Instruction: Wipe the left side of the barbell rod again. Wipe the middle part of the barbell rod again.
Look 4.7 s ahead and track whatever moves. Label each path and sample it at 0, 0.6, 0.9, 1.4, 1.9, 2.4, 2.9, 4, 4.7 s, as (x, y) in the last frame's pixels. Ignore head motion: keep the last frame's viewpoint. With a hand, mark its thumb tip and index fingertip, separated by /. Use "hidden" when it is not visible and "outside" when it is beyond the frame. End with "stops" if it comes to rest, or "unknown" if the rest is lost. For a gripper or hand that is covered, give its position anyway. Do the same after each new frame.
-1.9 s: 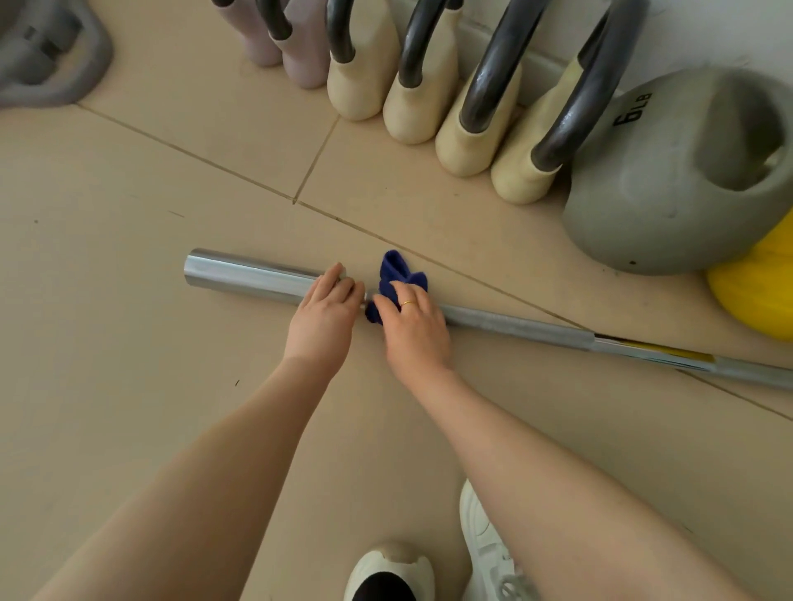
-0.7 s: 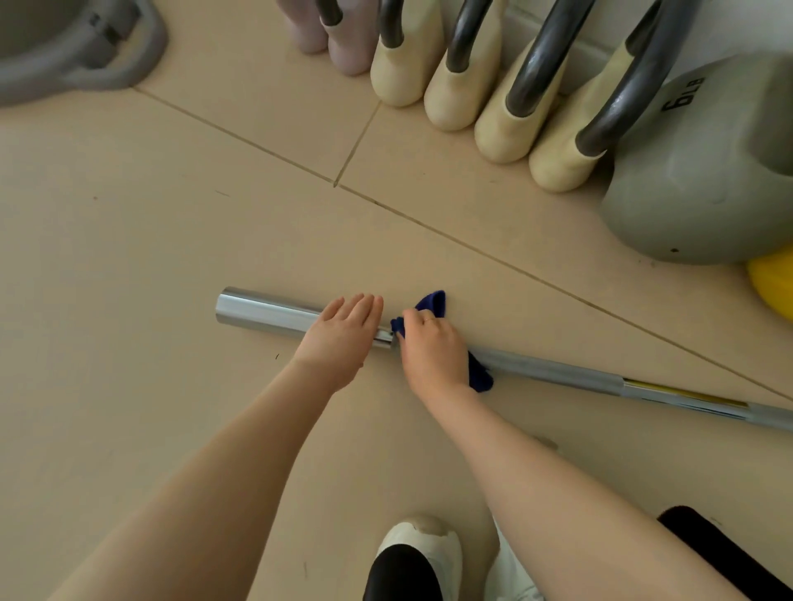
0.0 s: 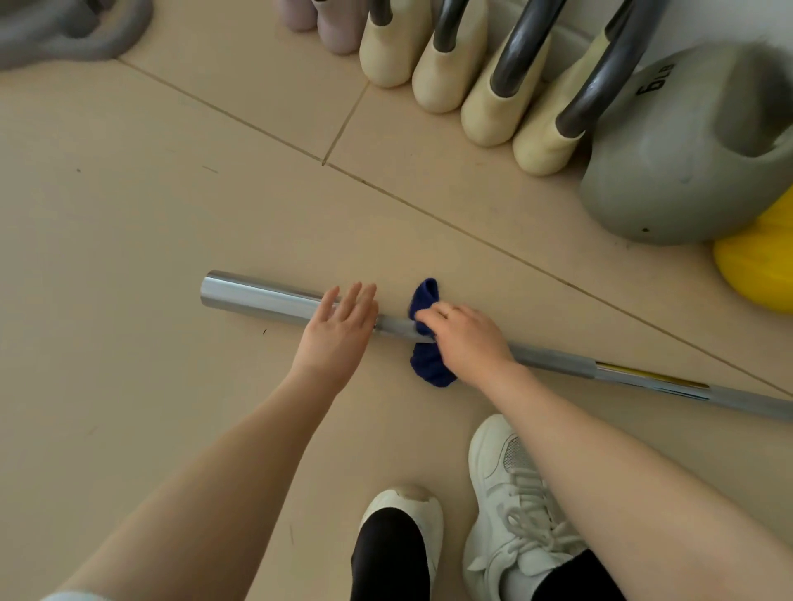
dark blue towel: (430, 332) (536, 359) (505, 350) (528, 354) (556, 359) (576, 380) (789, 377) outside (779, 389)
steel barbell rod: (652, 380) (663, 384) (659, 382) (659, 382) (657, 386) (666, 389) (660, 390) (641, 391) (643, 382)
left hand: (351, 337)/(367, 297) (412, 369)/(428, 344) (457, 366)/(467, 343) (459, 336)/(468, 329) (457, 343)/(472, 329) (464, 340)/(473, 329) (623, 352)/(617, 336) (629, 432)/(651, 420) (649, 380)/(648, 372)
right hand: (437, 332)/(420, 313) (560, 351)/(545, 333) (509, 350)/(494, 328) (526, 361)/(521, 337) (539, 369)/(527, 342) (591, 350)/(580, 335) outside (738, 422)/(740, 417) (766, 426)/(757, 406)

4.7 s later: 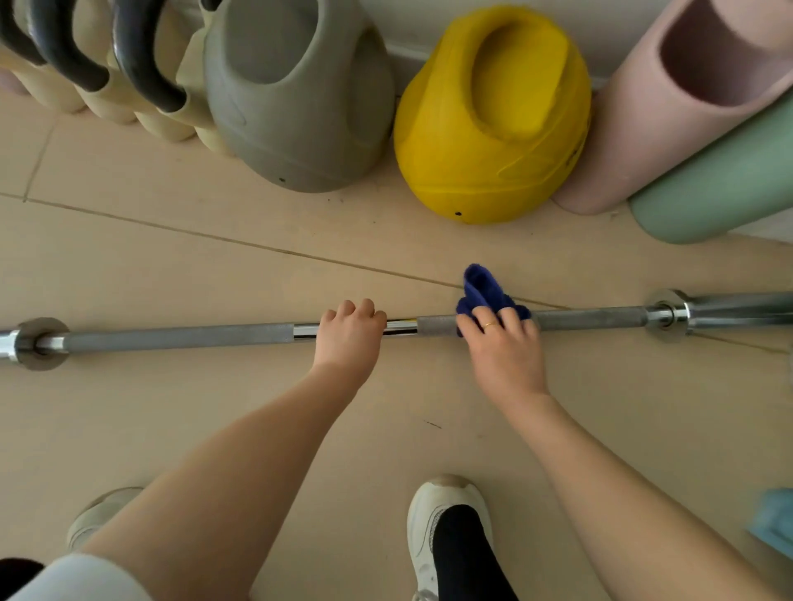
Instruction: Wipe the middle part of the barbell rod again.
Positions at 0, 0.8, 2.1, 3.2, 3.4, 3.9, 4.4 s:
dark blue towel: (487, 301) (499, 287) (603, 286) (416, 296) (479, 283) (543, 283) (597, 279)
steel barbell rod: (356, 330) (360, 307) (369, 311) (357, 305) (354, 303) (352, 301) (359, 299)
left hand: (363, 326)/(373, 318) (418, 315)/(442, 277) (398, 342)/(424, 322) (378, 317)/(383, 311) (386, 308)/(387, 304) (373, 324)/(381, 312) (408, 294)/(413, 278)
right hand: (484, 342)/(472, 324) (506, 320)/(496, 292) (592, 316)/(594, 288) (402, 347)/(412, 323) (468, 318)/(474, 290) (527, 307)/(539, 275) (575, 305)/(586, 273)

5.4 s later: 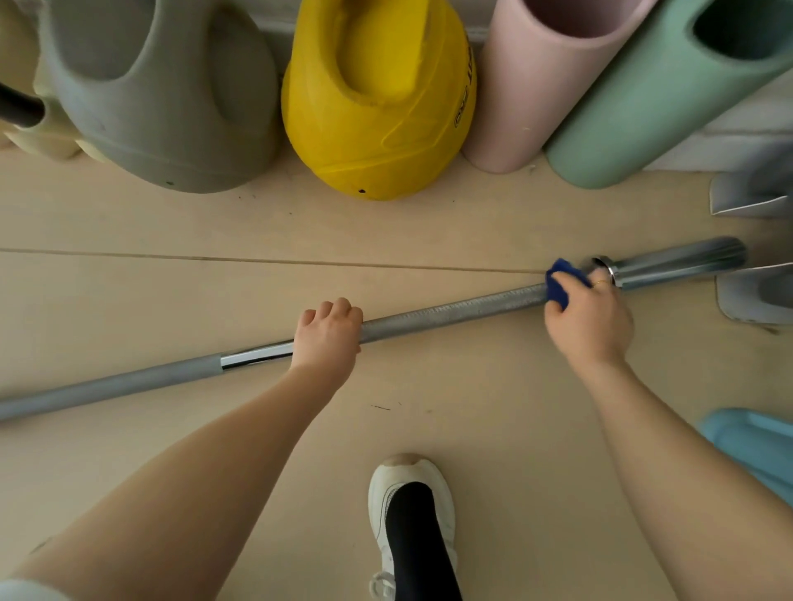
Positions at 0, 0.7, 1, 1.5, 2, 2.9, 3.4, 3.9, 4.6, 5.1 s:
dark blue towel: (564, 280) (425, 305) (395, 321) (378, 304) (430, 287) (423, 256) (444, 262) (471, 257) (501, 252) (460, 255)
steel barbell rod: (291, 348) (286, 353) (287, 355) (288, 354) (287, 348) (279, 306) (280, 306) (291, 302) (293, 296) (283, 295)
left hand: (353, 337)/(355, 316) (356, 336)/(360, 326) (342, 351)/(345, 310) (333, 340)/(329, 329) (329, 329)/(330, 321) (319, 306)/(326, 280) (311, 294)/(325, 279) (373, 303)/(378, 260) (362, 281)/(378, 255) (351, 280)/(355, 242)
right hand: (559, 305)/(561, 280) (427, 330)/(428, 318) (370, 334)/(380, 322) (369, 316)/(376, 312) (420, 318)/(428, 301) (425, 295)/(422, 249) (435, 295)/(437, 279) (462, 306)/(461, 270) (484, 281)/(488, 245) (453, 269)/(454, 245)

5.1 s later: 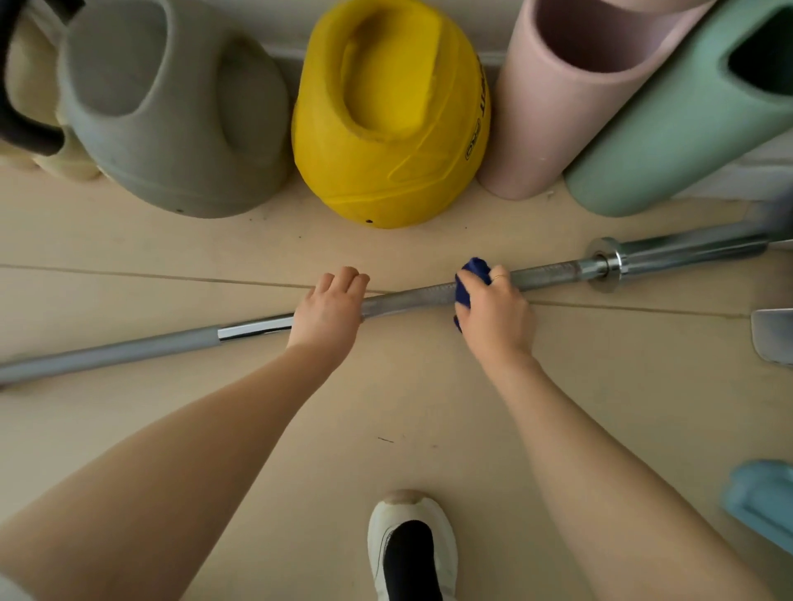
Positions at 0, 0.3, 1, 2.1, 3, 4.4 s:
dark blue towel: (471, 285) (396, 296) (354, 309) (550, 276) (510, 262) (403, 279)
steel barbell rod: (287, 322) (283, 322) (284, 321) (296, 318) (287, 298) (285, 296)
left hand: (358, 308)/(362, 269) (331, 316)/(325, 294) (317, 309)/(320, 304) (381, 327)/(394, 294) (342, 312)/(371, 282) (297, 323)/(315, 295)
right hand: (462, 300)/(465, 275) (400, 342)/(395, 309) (352, 356)/(346, 327) (533, 288)/(548, 257) (493, 284)/(499, 244) (394, 320)/(396, 280)

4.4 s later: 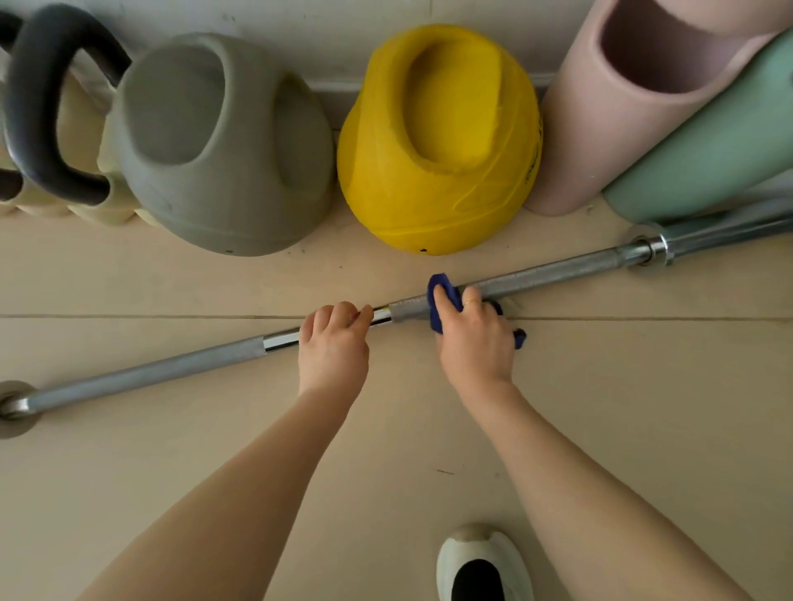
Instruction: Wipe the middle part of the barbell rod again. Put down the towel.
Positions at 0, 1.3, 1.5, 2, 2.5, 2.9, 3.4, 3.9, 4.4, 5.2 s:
dark blue towel: (451, 305) (558, 290) (478, 314) (464, 353) (425, 321) (405, 419) (353, 366) (432, 398) (384, 391) (460, 422)
left hand: (346, 357)/(362, 327) (410, 319)/(429, 275) (402, 326)/(420, 276) (395, 286)/(418, 287) (338, 247)/(354, 294) (348, 282)/(374, 293) (394, 386)/(371, 366) (310, 422)/(293, 423) (352, 312)/(369, 344) (486, 339)/(522, 374)
right hand: (445, 347)/(444, 306) (526, 293)/(547, 254) (459, 318)/(459, 277) (439, 298)/(400, 268) (537, 268)/(531, 256) (436, 366)/(421, 353) (385, 329)/(392, 332) (527, 257)/(499, 268) (412, 341)/(424, 349) (528, 407)/(531, 356)

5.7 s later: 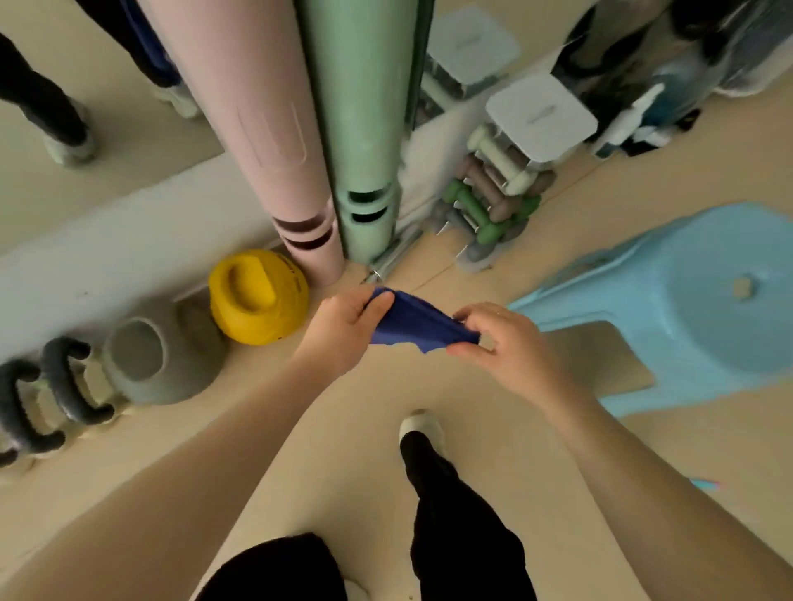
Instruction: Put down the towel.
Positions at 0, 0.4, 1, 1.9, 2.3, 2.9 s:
dark blue towel: (415, 322) (740, 315) outside (742, 311) (747, 296) (773, 276)
left hand: (384, 291)/(389, 311) (677, 213)/(722, 233) outside (691, 304)/(686, 297) (707, 283)/(688, 274) (711, 265)/(687, 251)
right hand: (445, 346)/(461, 341) outside outside (771, 361)/(783, 364) (788, 316)/(791, 317) outside

